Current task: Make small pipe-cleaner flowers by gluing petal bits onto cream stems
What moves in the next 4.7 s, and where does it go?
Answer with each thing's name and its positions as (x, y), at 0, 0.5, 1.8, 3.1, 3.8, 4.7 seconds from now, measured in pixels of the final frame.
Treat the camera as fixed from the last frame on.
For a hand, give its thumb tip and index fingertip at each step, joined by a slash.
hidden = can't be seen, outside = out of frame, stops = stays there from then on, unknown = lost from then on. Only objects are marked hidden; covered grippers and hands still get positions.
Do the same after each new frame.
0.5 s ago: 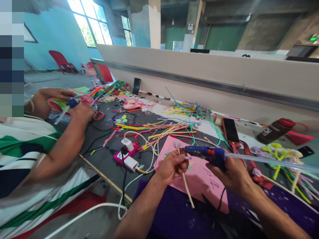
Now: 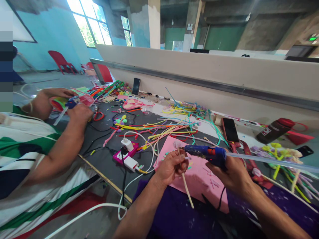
blue hot glue gun: (207, 153) (204, 141) (199, 150) stops
lilac pipe-cleaner flower with cream stem: (183, 173) (183, 170) (188, 185) (186, 189) (185, 189) (186, 164)
left hand: (185, 157)/(185, 159) (186, 155)/(184, 157) (198, 169)/(202, 179) (202, 176)/(205, 187) (202, 175)/(205, 187) (192, 156)/(199, 154)
right hand: (210, 163)/(212, 159) (208, 150)/(208, 147) (206, 159)/(204, 157) (202, 164)/(199, 164) (203, 163)/(200, 164) (195, 163)/(196, 170)

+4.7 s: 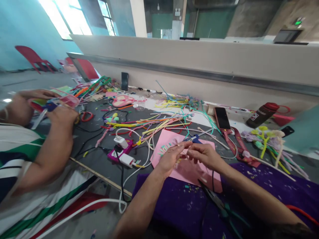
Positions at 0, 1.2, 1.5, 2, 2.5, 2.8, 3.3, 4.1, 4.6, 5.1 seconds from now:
lilac pipe-cleaner flower with cream stem: (180, 155) (183, 147) (183, 146) (187, 149) (186, 152) (182, 149) (182, 150) (185, 158) (184, 161) (185, 159)
left hand: (185, 146)/(192, 144) (178, 142)/(174, 142) (178, 142)/(175, 143) (179, 143)/(176, 143) (183, 146)/(183, 146) (185, 146)/(182, 147) (186, 147)/(181, 148) (184, 145)/(184, 147) stops
right hand: (188, 153)/(190, 158) (185, 151)/(187, 159) (185, 152)/(186, 160) (185, 150)/(187, 158) (185, 152)/(183, 158) (184, 153)/(183, 159) (184, 154)/(184, 162) (184, 155)/(183, 160) (199, 140)/(198, 145) (219, 160)/(218, 162)

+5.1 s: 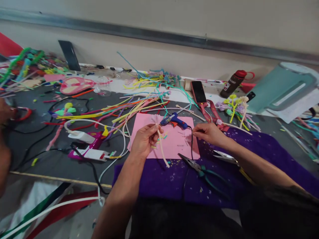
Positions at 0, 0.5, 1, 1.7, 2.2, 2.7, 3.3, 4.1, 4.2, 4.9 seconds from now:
lilac pipe-cleaner flower with cream stem: (160, 141) (161, 145) (161, 147) (159, 142) (159, 145) (159, 147) (157, 143) (160, 148) (160, 146) (153, 141)
left hand: (159, 126)/(160, 128) (162, 128)/(162, 132) (159, 127)/(162, 131) (155, 125)/(157, 131) (158, 127)/(160, 134) (159, 128)/(161, 134) (156, 126)/(158, 133) (161, 129)/(163, 135) (159, 128)/(161, 134) (150, 124)/(153, 130)
right hand: (195, 134)/(194, 136) (181, 134)/(183, 135) (166, 127)/(167, 130) (166, 114)/(164, 123) (162, 128)/(163, 131) (164, 128)/(165, 130) (166, 123)/(164, 122) (164, 131)/(164, 132) (164, 128)/(163, 129) (176, 125)/(180, 124)

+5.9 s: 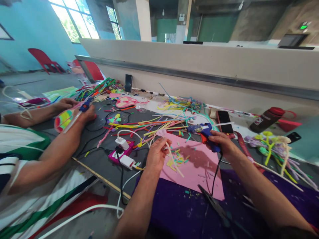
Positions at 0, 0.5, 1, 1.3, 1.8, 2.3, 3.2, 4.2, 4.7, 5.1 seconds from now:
blue hot glue gun: (204, 131) (197, 135) (197, 135) (199, 134) (197, 136) (197, 134) (204, 129) (195, 142) stops
left hand: (167, 139)/(167, 141) (174, 143)/(173, 145) (172, 142)/(172, 143) (172, 142)/(172, 141) (173, 143)/(170, 144) (173, 142)/(171, 143) (170, 142)/(168, 141) (172, 142)/(173, 146) stops
right hand: (208, 139)/(208, 139) (201, 142)/(202, 143) (200, 142)/(200, 142) (201, 139)/(202, 140) (199, 142)/(200, 143) (199, 141)/(201, 142) (200, 143)/(201, 137) (196, 157)/(193, 155) stops

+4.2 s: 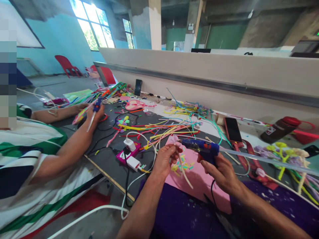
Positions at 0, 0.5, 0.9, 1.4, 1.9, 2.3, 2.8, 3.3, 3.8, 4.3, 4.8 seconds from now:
blue hot glue gun: (202, 147) (201, 148) (200, 147) (199, 149) (200, 149) (205, 148) (230, 153) (225, 157) hidden hidden hidden
lilac pipe-cleaner flower with cream stem: (180, 161) (181, 163) (180, 163) (180, 163) (179, 165) (180, 164) (185, 165) (188, 169) (188, 178) (183, 177) (182, 176)
left hand: (179, 146)/(179, 150) (179, 146)/(179, 149) (179, 147)/(179, 149) (179, 147)/(178, 150) (179, 147)/(179, 151) (179, 146)/(180, 151) (186, 150)/(185, 153) (192, 153)/(190, 157) (195, 159)/(193, 162) (196, 159)/(197, 164) (197, 164)/(196, 173)
right hand: (203, 163)/(200, 161) (202, 162)/(203, 163) (201, 163)/(202, 161) (200, 164)/(201, 163) (201, 163)/(202, 164) (205, 160)/(204, 161) (234, 159)/(232, 159) (231, 163)/(233, 159) (205, 164)/(200, 157) (207, 156)/(204, 156) (205, 160)/(202, 161)

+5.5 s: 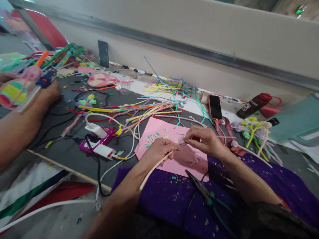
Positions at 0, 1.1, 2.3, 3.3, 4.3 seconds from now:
lilac pipe-cleaner flower with cream stem: (160, 161) (160, 158) (159, 160) (165, 154) (166, 153)
left hand: (178, 146)/(179, 152) (177, 143)/(178, 148) (176, 144)/(179, 149) (174, 138)/(175, 141) (174, 141)/(175, 146)
right hand: (188, 141)/(185, 143) (189, 135)/(187, 135) (188, 140)/(182, 140) (192, 133)/(187, 130) (186, 141)/(182, 133)

